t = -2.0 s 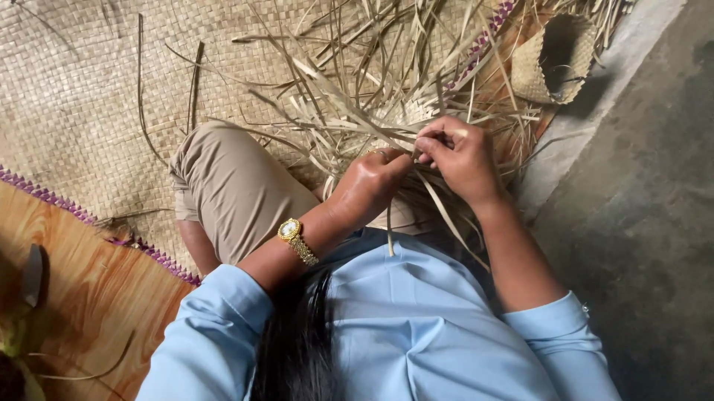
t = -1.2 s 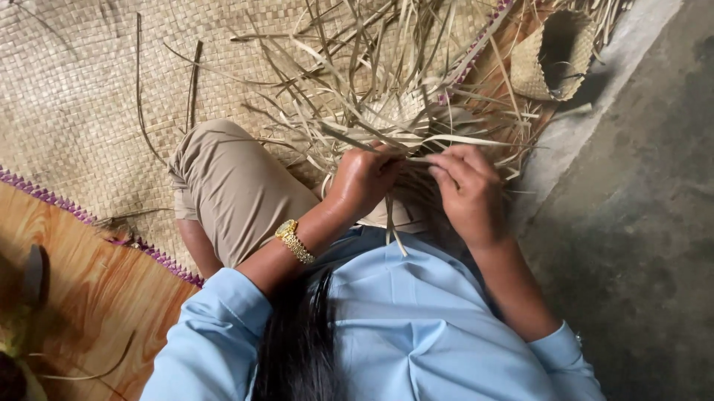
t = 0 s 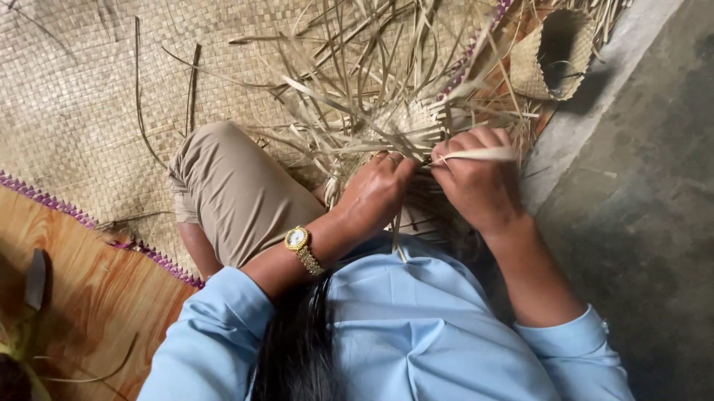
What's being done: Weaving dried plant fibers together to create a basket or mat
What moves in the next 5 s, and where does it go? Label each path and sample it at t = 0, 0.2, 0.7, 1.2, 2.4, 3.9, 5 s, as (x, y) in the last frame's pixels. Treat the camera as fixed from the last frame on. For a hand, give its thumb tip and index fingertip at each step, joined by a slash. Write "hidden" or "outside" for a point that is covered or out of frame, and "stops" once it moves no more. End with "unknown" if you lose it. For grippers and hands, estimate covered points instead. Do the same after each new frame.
partly woven basket with loose fiber strands: (404, 127) (408, 124) (409, 114) (410, 113) (421, 92) (415, 102) (425, 69)
left hand: (408, 177)/(410, 168) (408, 161)/(400, 159) (406, 156)/(402, 156) (410, 159)/(398, 157) (421, 139)/(430, 128) (405, 154)/(407, 142) (432, 130)/(429, 120)
right hand: (436, 151)/(442, 153) (467, 122)/(474, 129) (422, 151)/(428, 139) (426, 142)/(433, 140) (426, 126)/(417, 121) (447, 142)/(448, 140) (428, 136)/(438, 96)

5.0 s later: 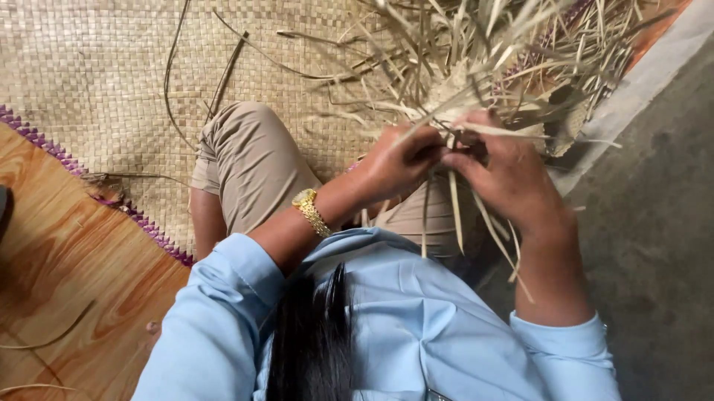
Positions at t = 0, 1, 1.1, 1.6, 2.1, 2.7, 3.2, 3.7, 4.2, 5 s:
partly woven basket with loose fiber strands: (452, 106) (441, 133) (443, 133) (442, 134) (442, 138) (447, 135) (437, 134) (438, 134) (438, 138) (440, 140)
left hand: (445, 159)/(443, 150) (425, 173)/(423, 177) (427, 176)/(425, 180) (430, 178)/(427, 180) (433, 180)/(428, 178) (432, 191)/(435, 182) (430, 172)/(430, 173) (432, 179)/(431, 177) (433, 179)/(432, 181) (425, 192)/(430, 185)
right hand: (444, 161)/(460, 130) (478, 166)/(479, 157) (468, 171)/(467, 165) (450, 183)/(452, 161) (455, 191)/(466, 183) (455, 163)/(480, 173) (467, 159)/(470, 151) (445, 174)/(446, 165) (432, 200)/(443, 199) (450, 176)/(454, 174)

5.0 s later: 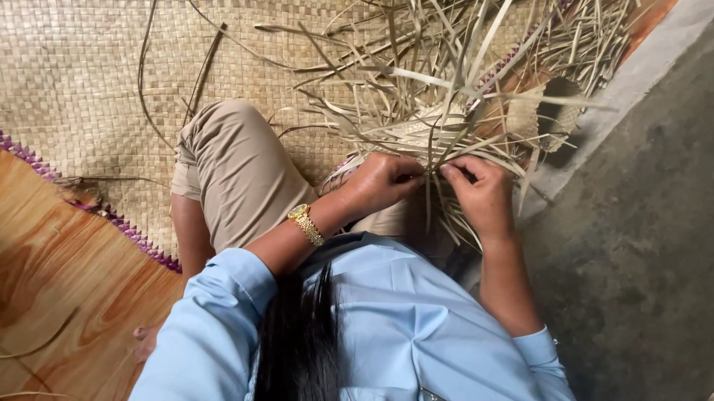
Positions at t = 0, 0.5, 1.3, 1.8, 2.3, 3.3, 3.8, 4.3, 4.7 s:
partly woven basket with loose fiber strands: (431, 136) (429, 134) (421, 132) (407, 133) (411, 130) (436, 125) (451, 151) (447, 142) (443, 137)
left hand: (417, 188)/(421, 181) (417, 185)/(418, 181) (401, 169)/(401, 178) (390, 177)/(396, 172) (395, 181)/(397, 180) (423, 156)/(421, 160) (439, 190)/(433, 191) (440, 192)/(442, 189) (438, 182)/(439, 179)
right hand: (441, 171)/(445, 170) (447, 173)/(452, 172) (555, 333)/(595, 351) unknown

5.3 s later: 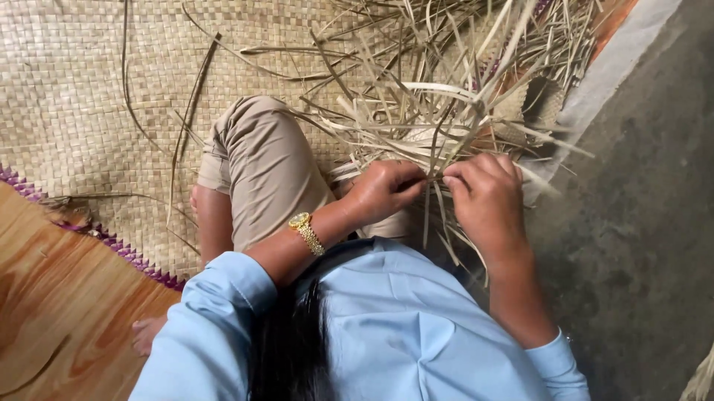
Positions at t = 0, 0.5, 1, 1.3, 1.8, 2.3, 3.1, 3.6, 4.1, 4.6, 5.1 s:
left hand: (424, 191)/(425, 185) (419, 185)/(423, 187) (418, 192)/(420, 189) (419, 189)/(420, 185) (416, 188)/(416, 181) (415, 185)/(409, 187) (419, 179)/(423, 175) (418, 172)/(422, 169) (420, 179)/(424, 172) (424, 192)/(429, 187) (420, 180)/(421, 172)
right hand: (442, 182)/(447, 176) (429, 176)/(433, 170) (457, 163)/(455, 163) (440, 187)/(442, 180) (423, 183)/(424, 175) (425, 177)/(425, 177) (435, 170)/(431, 169) (447, 170)/(450, 163) (442, 179)/(439, 170) (430, 173)/(435, 174) (419, 201)/(424, 202)

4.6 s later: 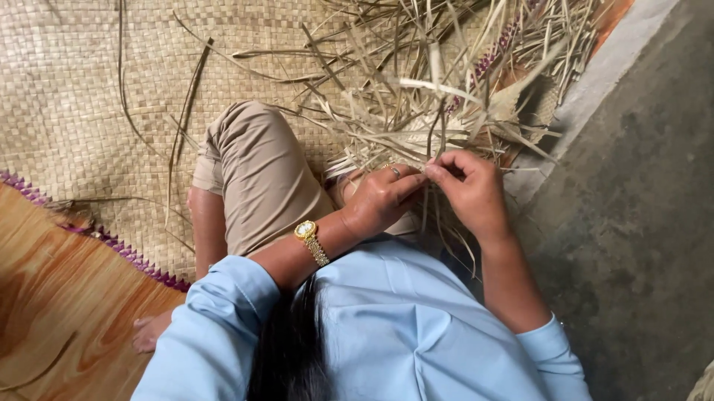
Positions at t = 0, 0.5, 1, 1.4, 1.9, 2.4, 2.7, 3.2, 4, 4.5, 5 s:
left hand: (422, 189)/(427, 184) (418, 177)/(419, 170) (419, 185)/(417, 176) (416, 189)/(414, 185) (415, 196)/(419, 198) (423, 180)/(421, 169) (417, 176)/(418, 170) (417, 183)/(419, 176) (424, 184)/(425, 184) (412, 171)/(414, 162) (416, 174)/(411, 164)
right hand: (427, 170)/(432, 171) (417, 198)/(422, 198) (425, 203)/(427, 203) (458, 175)/(452, 182) (433, 172)/(427, 166) (441, 191)/(442, 193) (416, 205)/(413, 197) (430, 194)/(427, 191) (423, 165)/(423, 165) (436, 204)/(438, 207) (444, 226)/(434, 222)

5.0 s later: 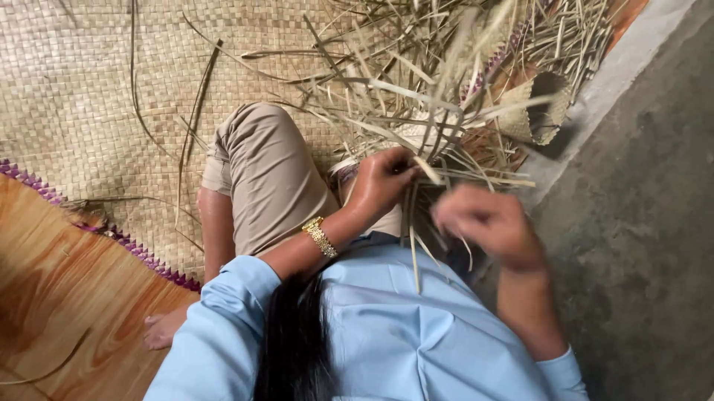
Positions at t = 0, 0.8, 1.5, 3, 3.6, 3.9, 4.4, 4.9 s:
left hand: (421, 173)/(417, 163) (400, 163)/(397, 159) (400, 182)/(404, 184) (409, 195)/(416, 189) (416, 182)/(416, 184) (422, 185)/(424, 189) (421, 191)/(422, 185) (415, 187)/(416, 182)
right hand: (448, 227)/(438, 222) (394, 193)/(391, 191) (372, 231)/(378, 237) (454, 160)/(453, 156) (420, 197)/(422, 188) (423, 208)/(430, 200) (435, 189)/(431, 184) (446, 172)/(443, 165)

